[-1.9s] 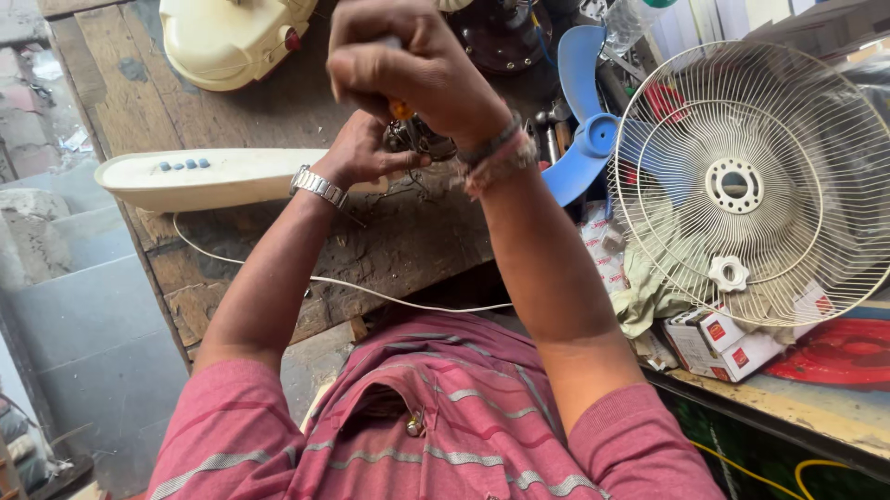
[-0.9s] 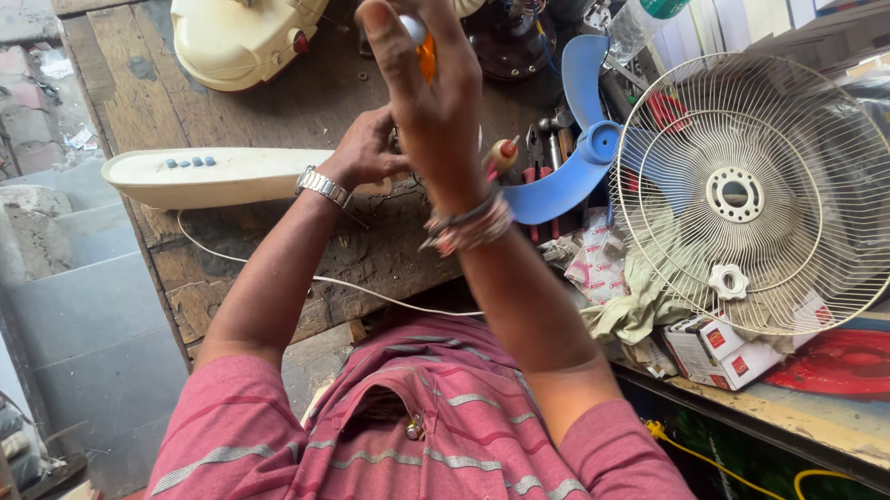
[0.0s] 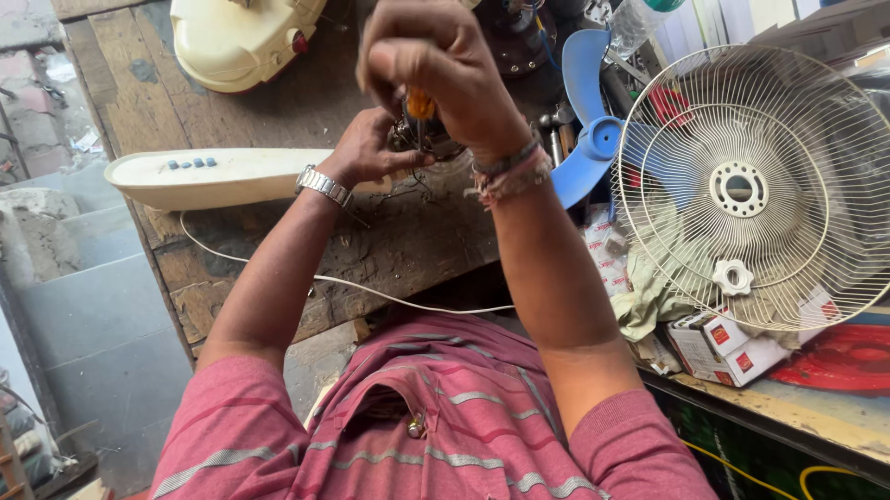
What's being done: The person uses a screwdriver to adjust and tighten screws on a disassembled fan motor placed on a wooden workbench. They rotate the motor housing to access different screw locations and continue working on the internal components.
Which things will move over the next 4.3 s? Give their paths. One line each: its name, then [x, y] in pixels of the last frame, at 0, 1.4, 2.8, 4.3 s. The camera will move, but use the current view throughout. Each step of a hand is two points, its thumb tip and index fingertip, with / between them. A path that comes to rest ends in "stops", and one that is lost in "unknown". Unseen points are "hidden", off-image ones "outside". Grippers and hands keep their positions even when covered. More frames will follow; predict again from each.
orange-handled screwdriver: [419, 106] [400, 115] [359, 65] [384, 70]
black and metal fan motor: [423, 133] [412, 138] [453, 117] [453, 123]
right hand: [396, 46]/[388, 68] [314, 63]/[330, 95] [313, 64]/[332, 81] [333, 32]/[346, 34]

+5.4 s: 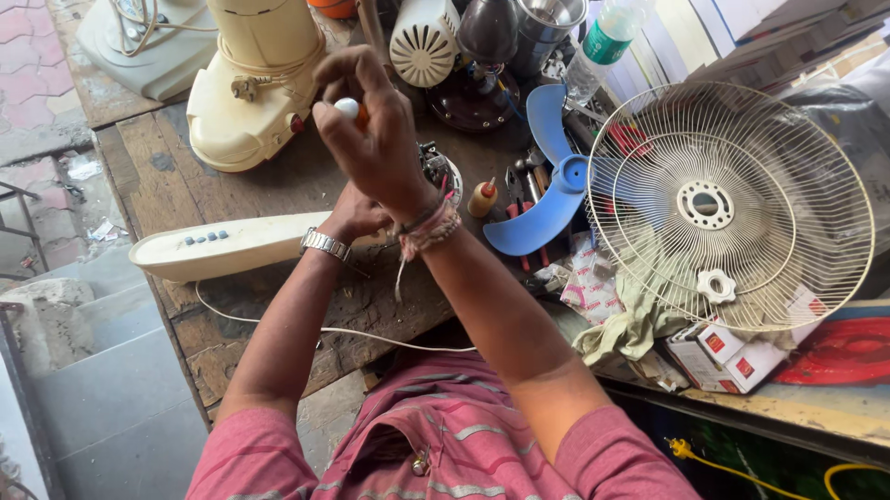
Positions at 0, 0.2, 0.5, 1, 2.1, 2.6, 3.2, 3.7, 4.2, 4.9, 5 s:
orange-handled screwdriver: [356, 115] [351, 136] [364, 108] [364, 127] [368, 135] [414, 155] [397, 170] [388, 182] [379, 162] [400, 157] [400, 157]
black and metal fan motor: [434, 175] [431, 169] [425, 176] [422, 180] [432, 176] [408, 173] [403, 179] [397, 184] [395, 182] [402, 177] [402, 178]
left hand: [404, 213]/[406, 164] [403, 207]/[402, 167] [408, 205]/[405, 172] [402, 211]/[398, 186] [408, 213]/[398, 176] [411, 217]/[393, 135] stops
right hand: [317, 96]/[321, 86] [305, 106]/[316, 103] [320, 77]/[335, 72] [322, 102]/[338, 98] [326, 115]/[339, 115] [419, 84]/[415, 90] [387, 103]/[384, 119] [374, 118]/[372, 146] [356, 110]/[344, 117] [397, 86]/[381, 94] [397, 84]/[381, 94]

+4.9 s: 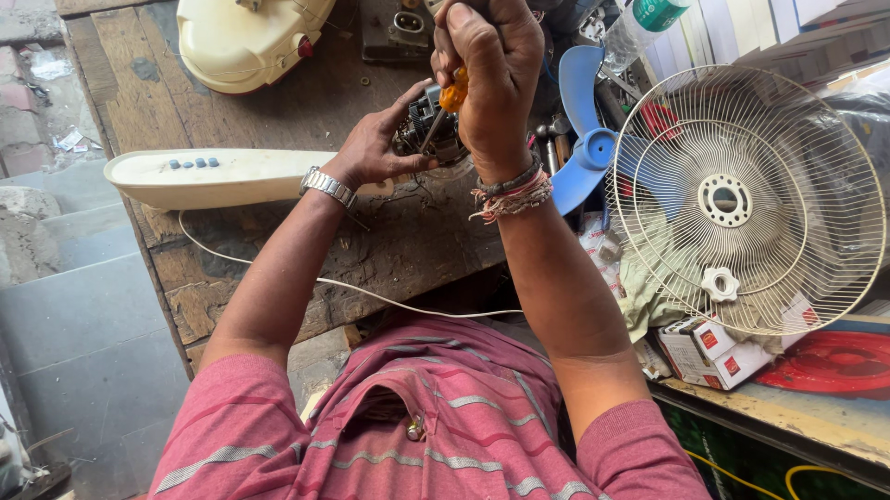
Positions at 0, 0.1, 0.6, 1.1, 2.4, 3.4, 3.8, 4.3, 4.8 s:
orange-handled screwdriver: [451, 100] [451, 100] [425, 101] hidden [415, 35] [433, 119] [440, 105] [511, 150] [493, 249]
left hand: [436, 168]/[425, 76] [435, 169]/[425, 76] [433, 166]/[418, 87] [439, 173]/[431, 111] [433, 162]/[420, 122] [436, 174]/[427, 109] [438, 168]/[426, 75] stops
right hand: [464, 12]/[443, 19] [464, 10]/[442, 20] [412, 15]/[393, 37] [374, 15]/[365, 29] [368, 20]/[364, 34] [418, 112]/[393, 76] [419, 98]/[393, 57] [528, 167]/[521, 156] [494, 286]/[493, 273]

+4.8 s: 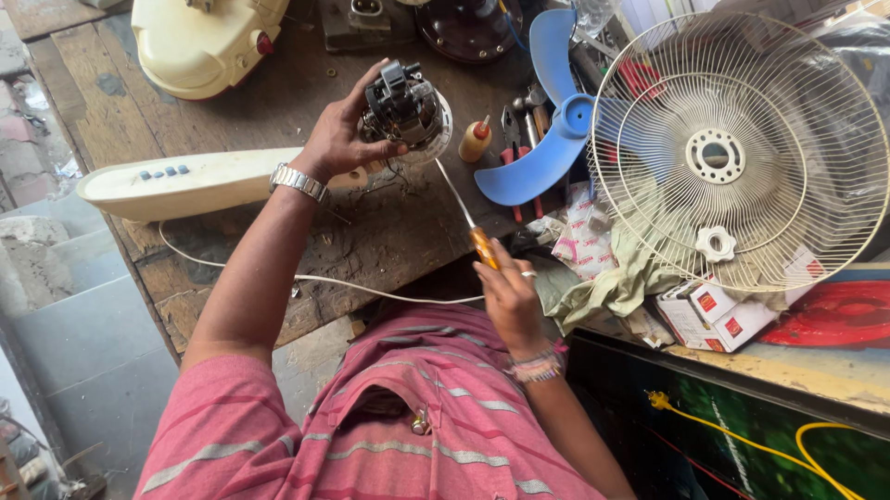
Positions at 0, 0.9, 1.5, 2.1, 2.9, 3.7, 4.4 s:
orange-handled screwdriver: [476, 232] [464, 204] stops
left hand: [406, 157]/[385, 57] [373, 129]/[352, 105] [391, 137]/[386, 123] stops
right hand: [482, 269]/[479, 256] [406, 143]/[415, 42] [406, 146]/[417, 47] stops

